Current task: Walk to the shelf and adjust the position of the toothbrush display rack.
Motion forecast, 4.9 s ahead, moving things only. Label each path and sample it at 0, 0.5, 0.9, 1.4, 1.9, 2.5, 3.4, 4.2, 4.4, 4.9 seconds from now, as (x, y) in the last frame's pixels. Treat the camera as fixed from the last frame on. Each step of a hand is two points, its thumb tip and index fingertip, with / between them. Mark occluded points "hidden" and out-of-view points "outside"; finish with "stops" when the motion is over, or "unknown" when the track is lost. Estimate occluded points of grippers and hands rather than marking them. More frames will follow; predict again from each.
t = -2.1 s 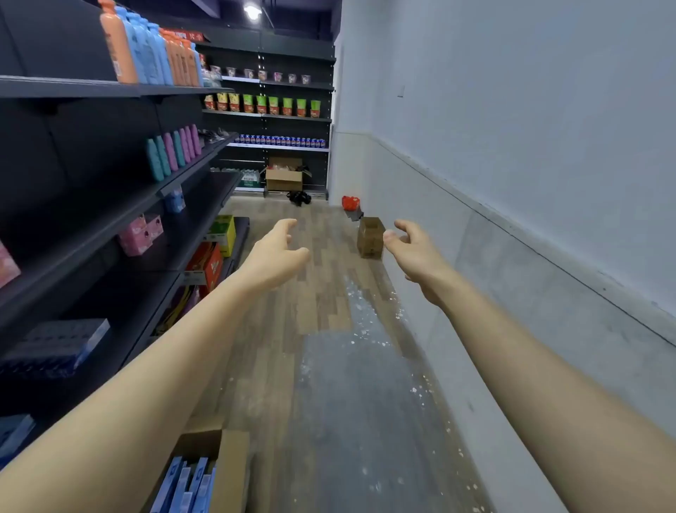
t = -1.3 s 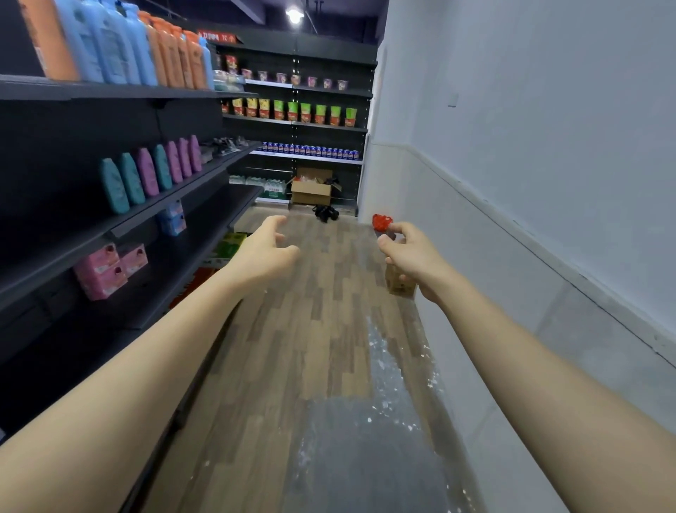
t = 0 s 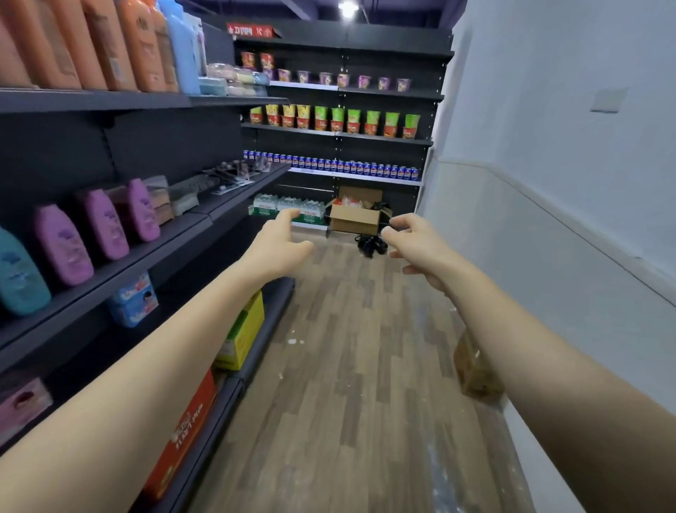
gray slotted display rack: hidden (194, 187) (194, 187) (194, 187) (194, 187) (194, 187) (194, 187) (202, 179) (203, 179) (208, 177)
left hand: (309, 238)/(299, 204) (306, 201)/(299, 181) (291, 170)/(285, 156) (294, 163)/(286, 153) (281, 156)/(268, 150) (240, 158)/(226, 152) (223, 173)/(209, 171) (195, 186)/(183, 188) (191, 187)/(177, 188) (191, 190)/(179, 192)
right hand: (384, 225)/(388, 217) (347, 195)/(352, 191) (325, 164)/(330, 159) (317, 157)/(319, 154) (301, 150)/(299, 147) (262, 148)/(257, 146) (233, 158)/(225, 159) (211, 171)/(205, 169) (210, 174)/(204, 172) (213, 179)/(206, 177)

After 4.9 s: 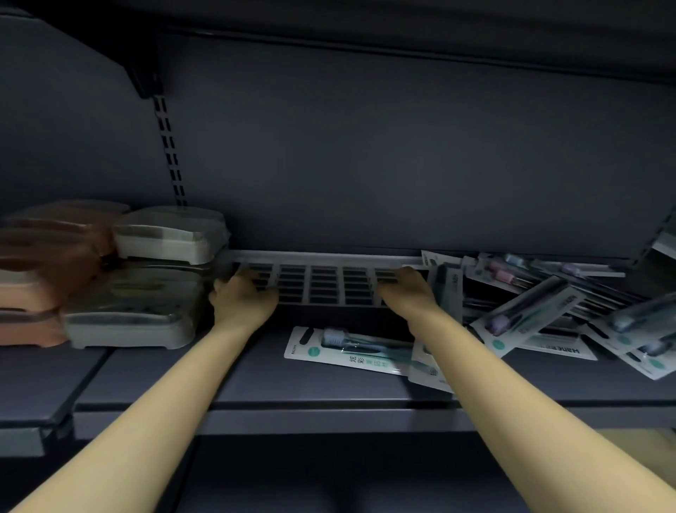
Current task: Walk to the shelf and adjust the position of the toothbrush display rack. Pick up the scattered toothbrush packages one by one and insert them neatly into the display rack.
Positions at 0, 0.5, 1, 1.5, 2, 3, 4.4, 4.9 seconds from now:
gray slotted display rack: (325, 285) (335, 285) (341, 284) stops
blue toothbrush package: (361, 352) (361, 352) (361, 352) (364, 346) (363, 339) (302, 211) (285, 171) (283, 178)
left hand: (268, 290)/(258, 277) (281, 289)/(271, 272) (291, 297)/(283, 268) (358, 349)/(356, 319) (345, 319)/(347, 311) (308, 289)/(310, 236) (258, 241)/(282, 189) (261, 244)/(278, 198)
right hand: (381, 290)/(391, 274) (396, 288)/(408, 269) (384, 293)/(388, 270) (357, 359)/(361, 345) (375, 346)/(367, 326) (309, 235)/(298, 214) (282, 224)/(286, 194) (281, 229)/(287, 196)

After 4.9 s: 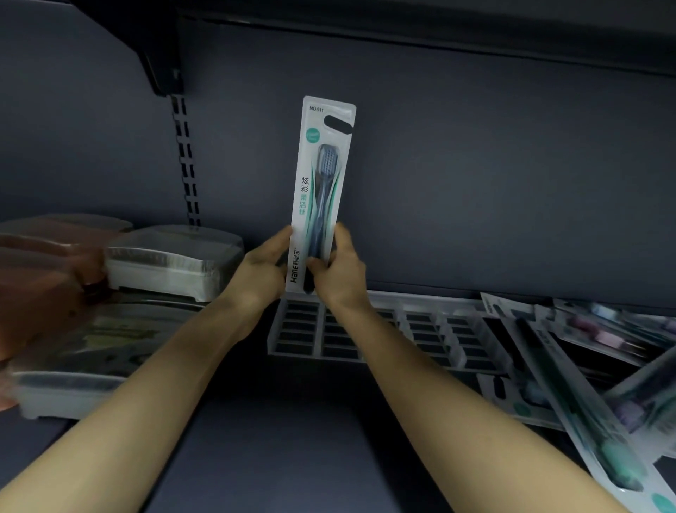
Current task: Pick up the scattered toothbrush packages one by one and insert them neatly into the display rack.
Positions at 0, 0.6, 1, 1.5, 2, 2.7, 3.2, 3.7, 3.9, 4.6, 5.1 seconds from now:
blue toothbrush package: (320, 197) (314, 205) (312, 208) stops
green toothbrush package: (581, 407) (581, 407) (581, 407) (581, 407) (581, 407) (608, 439) (592, 432) (617, 394) (572, 389) (543, 291) (500, 272)
left hand: (287, 279)/(315, 222) (285, 288)/(305, 234) (301, 294)/(300, 238) (301, 291)/(280, 235) (328, 288)/(323, 238) (563, 364)/(545, 305) (612, 412)/(567, 345) (607, 373)/(617, 351) (575, 379)/(571, 319) (561, 222)/(541, 170) (486, 336)/(489, 309)
right hand: (312, 260)/(321, 220) (311, 266)/(320, 227) (311, 268)/(317, 235) (308, 271)/(324, 229) (335, 284)/(361, 237) (590, 376)/(600, 307) (625, 407)/(624, 351) (645, 357)/(630, 324) (657, 359)/(621, 298) (560, 302)/(571, 299) (492, 278)/(488, 276)

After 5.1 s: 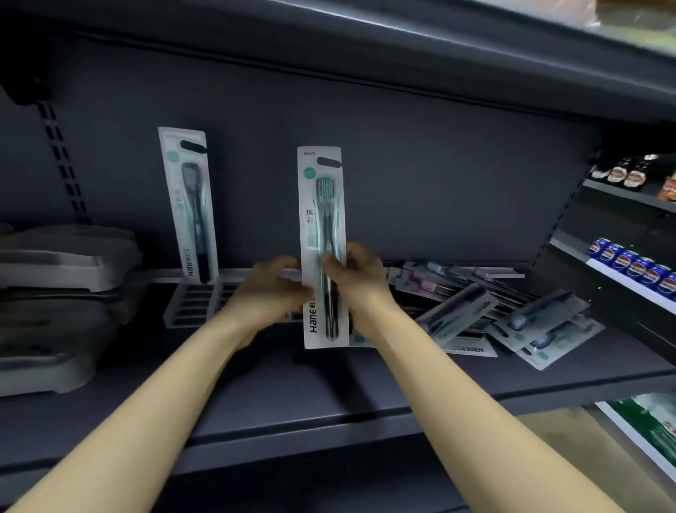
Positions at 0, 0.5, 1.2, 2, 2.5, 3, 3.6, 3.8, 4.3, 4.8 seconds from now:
green toothbrush package: (324, 248) (267, 228) (242, 190) (247, 190) (238, 193) (240, 194) (238, 199) (238, 205) stops
left hand: (315, 291)/(317, 273) (256, 274)/(253, 249) (208, 260)/(223, 221) (203, 270)/(218, 231) (202, 270)/(212, 233) (201, 270)/(213, 231) (200, 274)/(213, 235) (202, 275)/(215, 239) (206, 277)/(223, 242) (213, 282)/(226, 245)
right hand: (321, 252)/(319, 251) (249, 280)/(257, 268) (241, 249)/(248, 231) (238, 246)/(251, 239) (237, 247)/(248, 237) (238, 249)/(247, 235) (235, 252)/(244, 238) (236, 256)/(245, 243) (238, 260)/(248, 243) (232, 260)/(248, 245)

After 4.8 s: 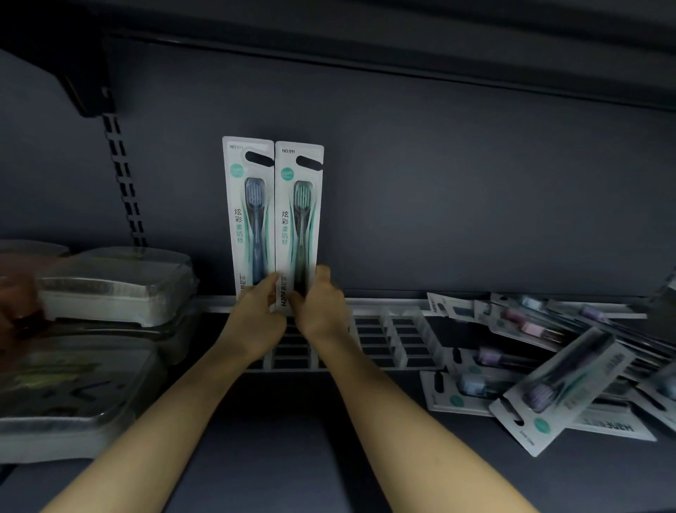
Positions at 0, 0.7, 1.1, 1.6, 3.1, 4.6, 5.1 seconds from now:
purple toothbrush package: (565, 388) (565, 388) (540, 384) (556, 379) (381, 250) (358, 201) (342, 213)
left hand: (272, 316)/(286, 272) (398, 317)/(417, 282) (560, 393)/(539, 354) (557, 409)/(537, 369) (419, 315)/(418, 291) (328, 231)/(341, 233) (316, 242)/(320, 244)
right hand: (293, 290)/(310, 272) (429, 320)/(448, 265) (589, 374)/(564, 326) (617, 407)/(577, 342) (384, 324)/(405, 273) (349, 267)/(357, 245) (344, 272)/(348, 259)

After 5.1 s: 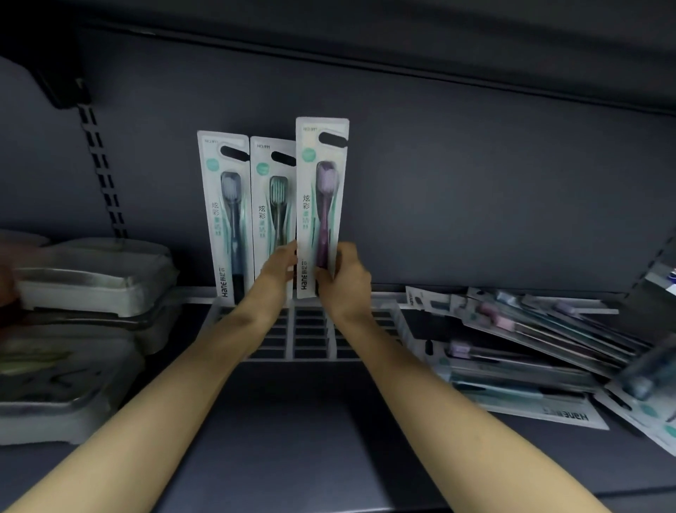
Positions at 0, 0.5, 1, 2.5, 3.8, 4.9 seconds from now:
purple toothbrush package: (320, 208) (321, 212) (316, 219) (320, 225) (331, 230) (331, 230)
pink toothbrush package: (536, 336) (536, 336) (536, 336) (536, 336) (533, 333) (521, 323)
left hand: (291, 237)/(298, 238) (294, 239)/(291, 245) (295, 243)/(291, 249) (301, 252)/(295, 256) (520, 344)/(534, 339) (521, 337)/(532, 340)
right hand: (321, 266)/(327, 253) (315, 270)/(323, 257) (317, 274)/(323, 259) (313, 283)/(323, 267) (556, 363)/(549, 331) (558, 355)/(527, 320)

